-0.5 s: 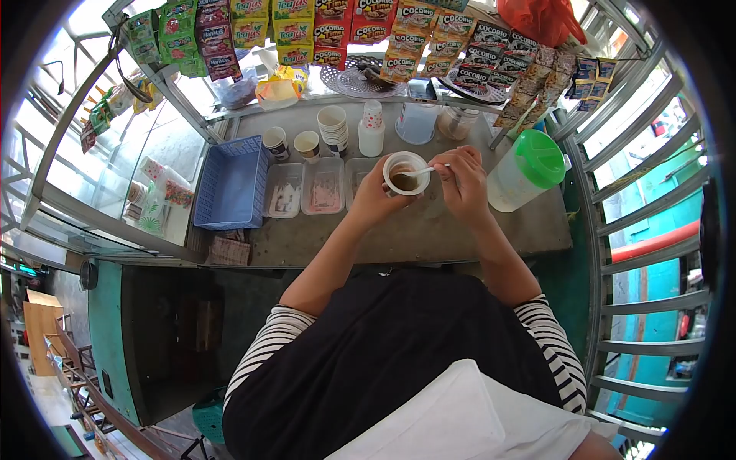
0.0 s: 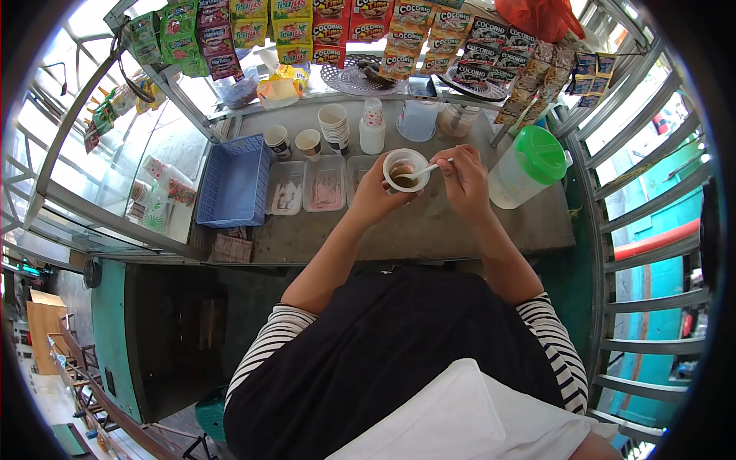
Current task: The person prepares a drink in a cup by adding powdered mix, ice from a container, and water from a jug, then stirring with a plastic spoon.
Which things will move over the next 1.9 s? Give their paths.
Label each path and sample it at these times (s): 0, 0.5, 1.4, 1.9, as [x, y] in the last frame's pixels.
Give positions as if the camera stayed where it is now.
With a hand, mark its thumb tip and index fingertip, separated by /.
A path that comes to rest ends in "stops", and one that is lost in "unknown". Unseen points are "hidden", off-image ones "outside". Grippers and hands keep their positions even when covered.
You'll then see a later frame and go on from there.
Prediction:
white paper cup with brown drink: [406, 171] [416, 179] [421, 181] hidden
white plastic spoon: [423, 170] [435, 175] stops
left hand: [419, 196]/[406, 157] [428, 203]/[415, 161] [433, 204]/[421, 162] unknown

